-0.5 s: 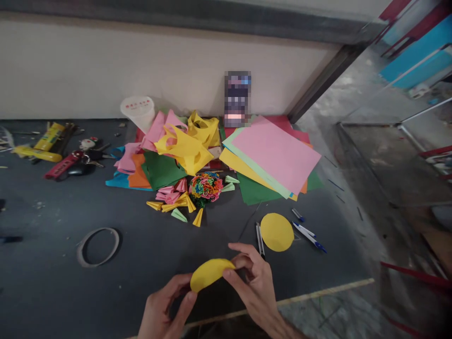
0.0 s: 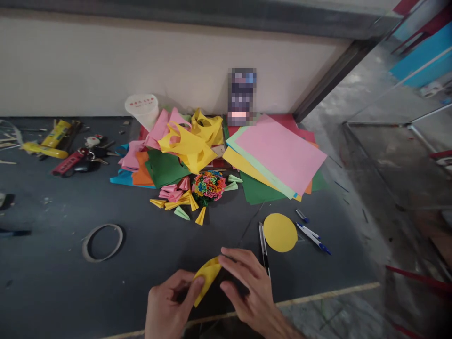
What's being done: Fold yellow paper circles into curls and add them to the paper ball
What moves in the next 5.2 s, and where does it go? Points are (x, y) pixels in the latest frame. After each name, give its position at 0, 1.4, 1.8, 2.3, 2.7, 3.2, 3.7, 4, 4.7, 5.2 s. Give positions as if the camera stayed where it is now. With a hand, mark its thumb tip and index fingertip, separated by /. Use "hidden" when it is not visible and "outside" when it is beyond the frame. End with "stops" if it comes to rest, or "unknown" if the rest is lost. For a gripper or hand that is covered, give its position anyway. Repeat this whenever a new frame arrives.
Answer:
creased yellow paper circle: (208, 279) (208, 297) (213, 287) (219, 281) (221, 276) (221, 274) (224, 270) (224, 269) (189, 267) (184, 271)
left hand: (205, 278)/(204, 287) (209, 285)/(207, 266) (214, 279)/(208, 289) (207, 274)/(216, 279) (220, 276)/(220, 288) (221, 271)/(223, 281) (217, 274)/(219, 288) (213, 273)/(215, 291) (186, 273)/(190, 281) (180, 277)/(183, 286)
right hand: (225, 278)/(218, 259) (228, 287)/(218, 296) (220, 290)/(222, 292) (223, 274)/(227, 272) (224, 269)/(224, 279) (222, 264)/(222, 275) (230, 262)/(227, 268) (230, 261)/(228, 267) (274, 245)/(287, 240) (274, 247)/(288, 234)

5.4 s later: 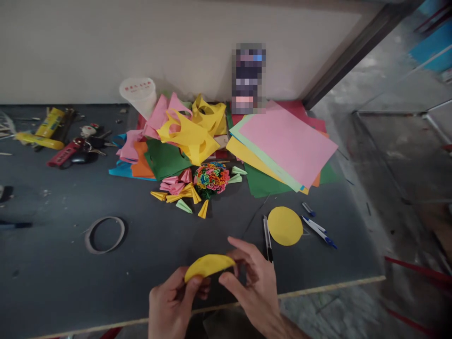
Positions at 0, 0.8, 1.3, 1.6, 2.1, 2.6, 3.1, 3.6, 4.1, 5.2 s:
creased yellow paper circle: (209, 266) (214, 263) (212, 265) (208, 261) (212, 260) (216, 263) (218, 260) (214, 270) (215, 263) (216, 274)
left hand: (200, 272)/(202, 273) (209, 280)/(216, 260) (211, 285)/(212, 249) (201, 261)/(203, 244) (202, 264)/(198, 241) unknown
right hand: (222, 271)/(230, 241) (233, 268)/(220, 260) (227, 282)/(210, 273) (231, 272)/(216, 269) (238, 263)/(223, 261) (238, 267)/(224, 266) (248, 270)/(230, 262) (223, 274)/(217, 266) (226, 267)/(224, 262) (223, 264)/(222, 262)

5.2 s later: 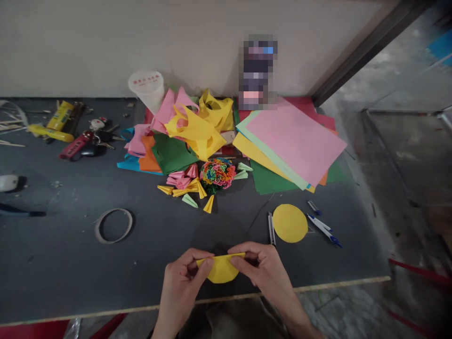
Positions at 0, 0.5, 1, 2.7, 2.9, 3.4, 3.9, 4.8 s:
creased yellow paper circle: (222, 267) (221, 268) (227, 272) (225, 256) (221, 269) (216, 258) (217, 253) (221, 253)
left hand: (212, 257)/(212, 260) (217, 258)/(221, 260) (217, 262)/(221, 267) (214, 273)/(210, 278) (204, 279)/(203, 260) unknown
right hand: (229, 258)/(227, 256) (228, 258)/(226, 259) (228, 257)/(227, 267) (229, 260)/(236, 249) (227, 264)/(231, 254) (232, 253)/(238, 235) (225, 263)/(223, 249) (229, 261)/(227, 258)

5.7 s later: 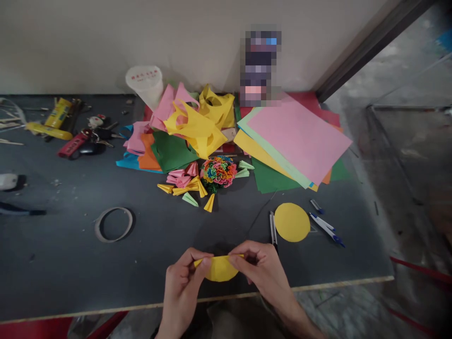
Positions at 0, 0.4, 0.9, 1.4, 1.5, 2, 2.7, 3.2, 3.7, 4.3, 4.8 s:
creased yellow paper circle: (221, 267) (221, 278) (225, 276) (226, 272) (230, 263) (229, 267) (220, 252) (223, 250) (225, 271) (228, 271) (223, 270)
left hand: (209, 257)/(210, 261) (219, 270)/(221, 273) (212, 272)/(218, 275) (206, 276)/(214, 273) (206, 274)/(210, 272) (215, 283)/(219, 267) (208, 261)/(206, 262) (211, 262)/(211, 256) (215, 268)/(223, 270) (217, 270)/(221, 267) (214, 267)/(220, 265)
right hand: (229, 255)/(228, 261) (229, 269)/(224, 266) (232, 276)/(230, 277) (244, 261)/(233, 262) (239, 263)/(232, 246) (234, 260)/(238, 247) (226, 267)/(228, 247) (233, 257)/(230, 254) (227, 269)/(224, 267) (222, 279)/(221, 265) (225, 265)/(221, 266)

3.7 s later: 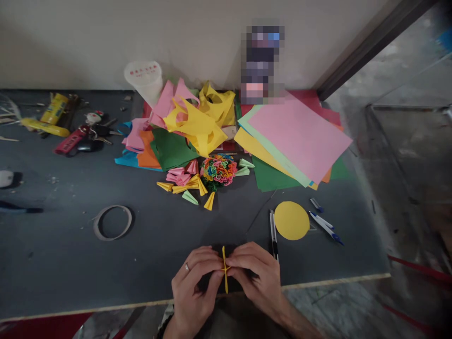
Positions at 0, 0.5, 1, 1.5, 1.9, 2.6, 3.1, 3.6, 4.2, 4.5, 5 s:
creased yellow paper circle: (225, 268) (228, 269) (223, 268) (224, 262) (220, 259) (208, 267) (207, 269) (211, 274) (212, 277) (218, 270) (222, 277)
thin metal wire: (248, 229) (248, 229) (248, 229) (248, 229) (248, 229) (248, 229) (248, 229) (250, 238) (259, 246) (267, 258) (274, 252)
left hand: (215, 266)/(223, 268) (217, 268)/(221, 265) (214, 265)/(220, 263) (217, 262)/(215, 267) (211, 256)/(208, 263) (207, 263)/(207, 258) (207, 262)/(203, 259) (209, 265)/(203, 269) (207, 263)/(206, 270) (217, 259)/(217, 262) (219, 261)/(226, 265)
right hand: (228, 266)/(224, 265) (222, 277)/(221, 263) (225, 263)/(222, 264) (227, 263)/(223, 237) (225, 261)/(230, 228) (240, 256)/(229, 248) (244, 246)/(238, 245) (244, 247)/(240, 248) (241, 257)/(240, 262) (242, 273)/(236, 272) (237, 260)/(232, 263)

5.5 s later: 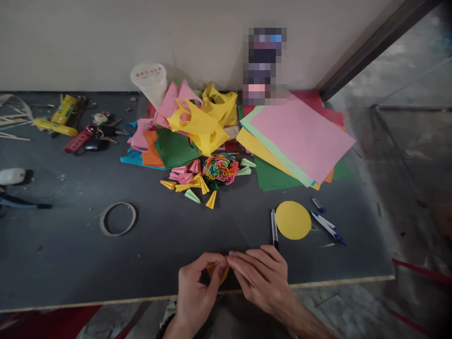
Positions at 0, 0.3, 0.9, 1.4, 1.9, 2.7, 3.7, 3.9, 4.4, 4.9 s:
creased yellow paper circle: (219, 272) (219, 273) (216, 278) (214, 270) (219, 266) (218, 263) (217, 265) (218, 266) (217, 270) (221, 265)
right hand: (235, 261)/(229, 260) (235, 264)/(231, 265) (236, 275)/(226, 269) (237, 273)/(226, 261) (235, 266)/(228, 263) (233, 256)/(228, 261) (231, 258)/(227, 263) (231, 259)/(228, 263) (229, 261)/(226, 261) (233, 259)/(226, 262)

